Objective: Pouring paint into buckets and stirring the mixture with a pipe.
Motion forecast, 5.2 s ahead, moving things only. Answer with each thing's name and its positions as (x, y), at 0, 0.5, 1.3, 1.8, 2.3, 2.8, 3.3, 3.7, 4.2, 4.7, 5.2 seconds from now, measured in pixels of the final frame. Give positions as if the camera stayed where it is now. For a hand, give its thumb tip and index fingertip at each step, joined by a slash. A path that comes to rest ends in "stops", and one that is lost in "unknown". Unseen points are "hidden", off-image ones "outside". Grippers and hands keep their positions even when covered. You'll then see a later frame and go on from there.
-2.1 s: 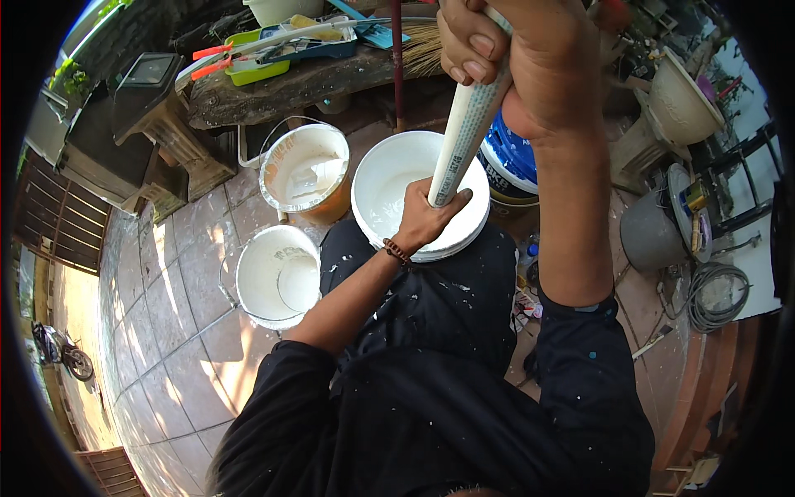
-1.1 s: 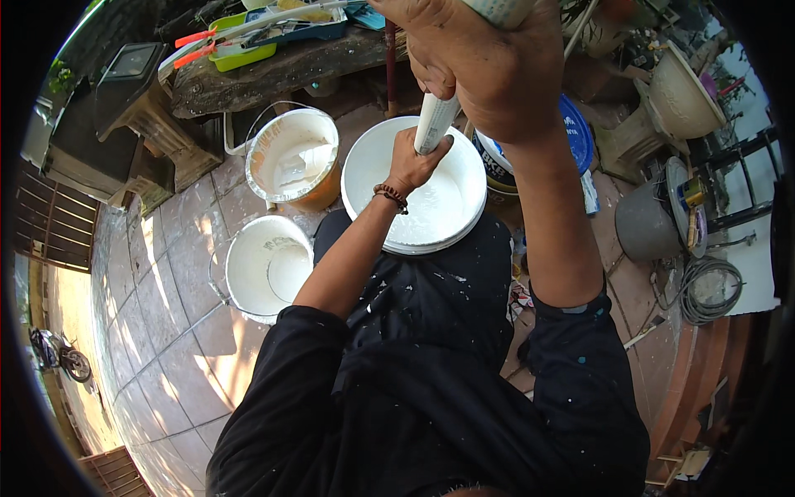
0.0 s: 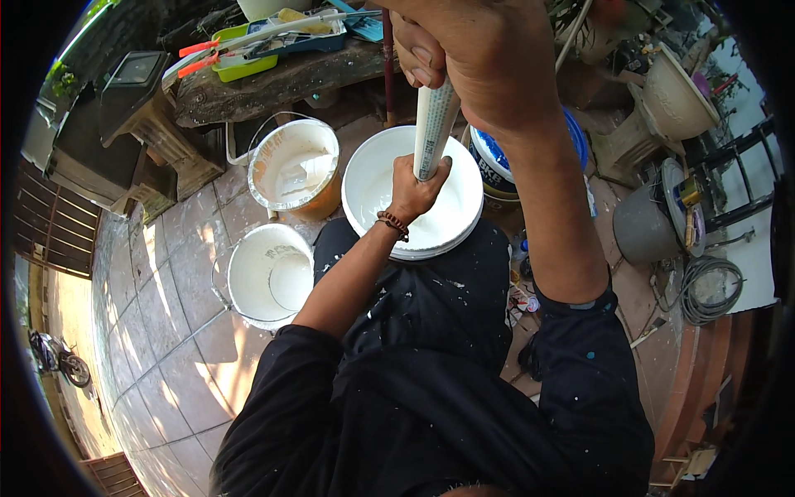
white PVC pipe: (435, 117) (448, 121) (456, 117) (433, 155) (459, 111) (451, 127) (424, 29) (436, 95) (467, 92) (475, 103) (491, 96)
left hand: (449, 162)/(439, 176) (455, 153)/(444, 149) (463, 181)/(448, 200) (454, 166)/(445, 163) (444, 167)/(431, 169) (466, 181)/(455, 197) (433, 161)/(425, 156) (433, 160)/(420, 175) (469, 156)/(458, 173) (447, 149)/(439, 148) (475, 175)/(461, 189)
right hand: outside/(380, 3) outside/(450, 11) outside (369, 2)/outside outside outside (342, 40)/(351, 33) outside outside outside/(538, 17) outside

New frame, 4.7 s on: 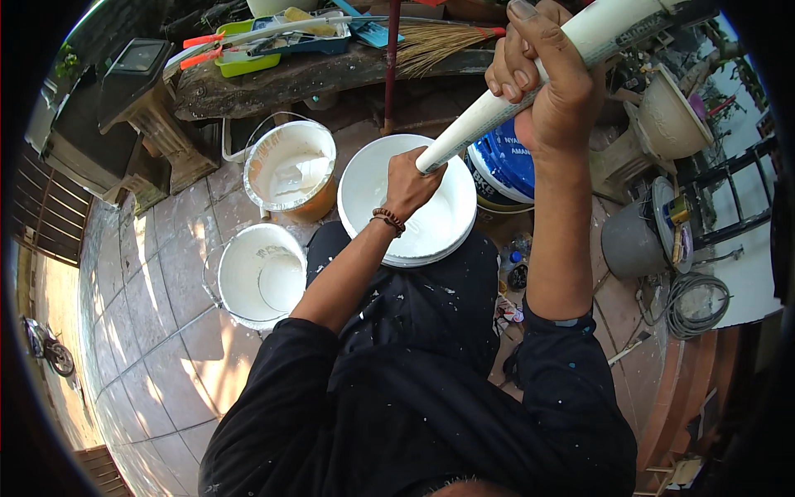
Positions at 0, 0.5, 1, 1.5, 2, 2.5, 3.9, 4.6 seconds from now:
white PVC pipe: (478, 119) (495, 114) (475, 122) (458, 124) (450, 107) (423, 109) (462, 94) (456, 101)
left hand: (445, 160)/(437, 159) (471, 187)/(457, 200) (450, 171)/(438, 177) (464, 154)/(454, 160) (458, 182)/(442, 192) (431, 151)/(418, 164) (456, 160)/(445, 178) (445, 147)/(433, 161)
right hand: outside/(551, 47) outside outside/(538, 20) outside/(459, 17) outside outside/(413, 6) outside outside/(481, 3)

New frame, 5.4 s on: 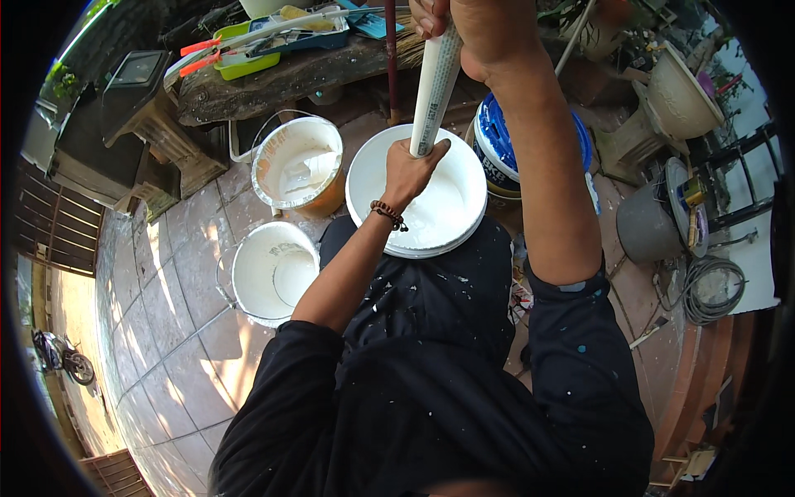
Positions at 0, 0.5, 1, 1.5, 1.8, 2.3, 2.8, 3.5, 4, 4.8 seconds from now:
white PVC pipe: (436, 87) (442, 94) (452, 101) (442, 118) (458, 108) (433, 110) (454, 136) (487, 112) (493, 117) (456, 111)
left hand: (447, 145)/(434, 161) (458, 163)/(450, 179) (457, 143)/(446, 153) (460, 142)/(451, 149) (475, 163)/(464, 175) (435, 165)/(423, 182) (474, 153)/(462, 156) (456, 164)/(442, 174) (483, 176)/(470, 193) (443, 163)/(432, 174)
right hand: outside outside outside/(442, 9) outside/(414, 14) outside outside outside outside/(568, 12) outside outside

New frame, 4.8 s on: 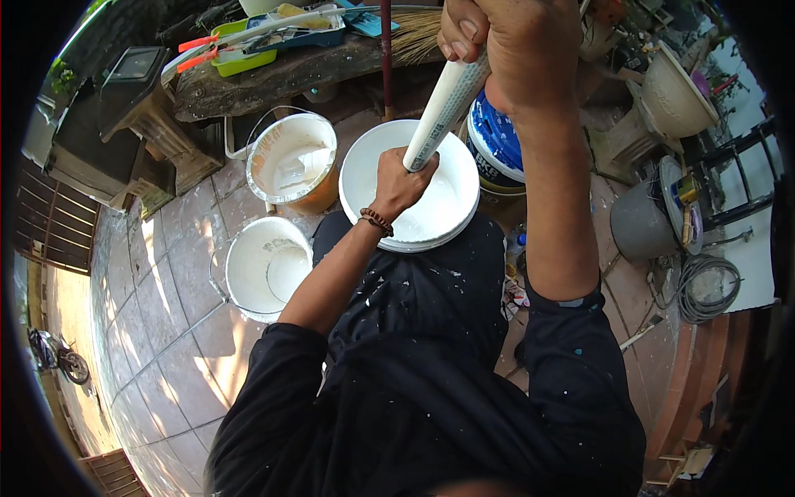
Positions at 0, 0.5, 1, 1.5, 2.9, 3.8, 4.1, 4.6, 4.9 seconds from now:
white PVC pipe: (446, 103) (459, 115) (436, 125) (477, 108) (433, 103) (409, 140) (451, 106) (450, 89) (449, 87)
left hand: (435, 157)/(424, 169) (469, 167)/(455, 185) (435, 147)/(426, 148) (453, 171)/(442, 181) (439, 168)/(427, 184) (432, 145)/(422, 146) (454, 142)/(442, 150) (453, 161)/(440, 180) (451, 159)/(439, 177)
right hand: outside outside (421, 32)/(450, 46) outside outside (347, 45)/(354, 53) outside/(460, 20) outside outside

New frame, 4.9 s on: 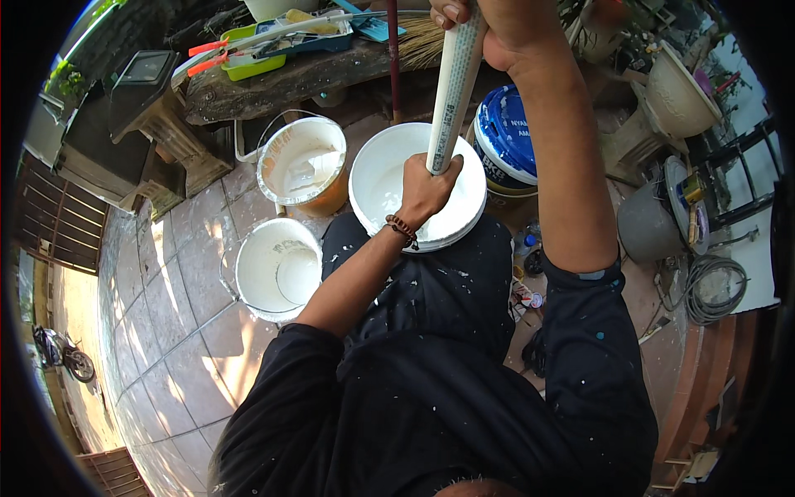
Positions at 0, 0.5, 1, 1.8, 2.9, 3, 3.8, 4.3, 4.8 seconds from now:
white PVC pipe: (455, 89) (436, 108) (469, 104) (471, 115) (438, 108) (441, 108) (441, 97) (449, 90) (439, 96)
left hand: (458, 160)/(446, 179) (446, 137)/(436, 147) (456, 147)/(446, 151) (479, 164)/(467, 177) (456, 171)/(446, 188) (461, 169)/(449, 187) (436, 148)/(424, 161) (455, 165)/(445, 182) (450, 159)/(439, 177)
right hand: outside outside/(421, 25) outside/(523, 26) outside outside outside outside outside outside

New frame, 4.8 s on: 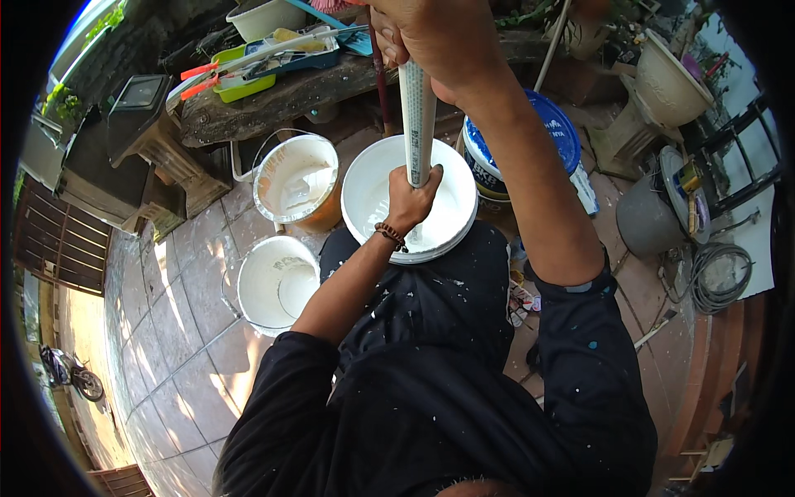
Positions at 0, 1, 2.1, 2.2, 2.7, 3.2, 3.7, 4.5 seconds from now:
white PVC pipe: (417, 108) (407, 114) (420, 134) (418, 134) (437, 119) (428, 116) (438, 124) (447, 111)
left hand: (438, 169)/(429, 187) (427, 156)/(416, 175) (441, 148)/(432, 157) (436, 145)/(426, 156) (461, 158)/(452, 171) (437, 179)/(419, 190) (452, 158)/(444, 163) (445, 178)/(434, 192)
right hand: outside outside/(352, 18) (361, 40)/(368, 54) (362, 41)/(366, 53) outside/(374, 2) outside outside/(417, 6) outside

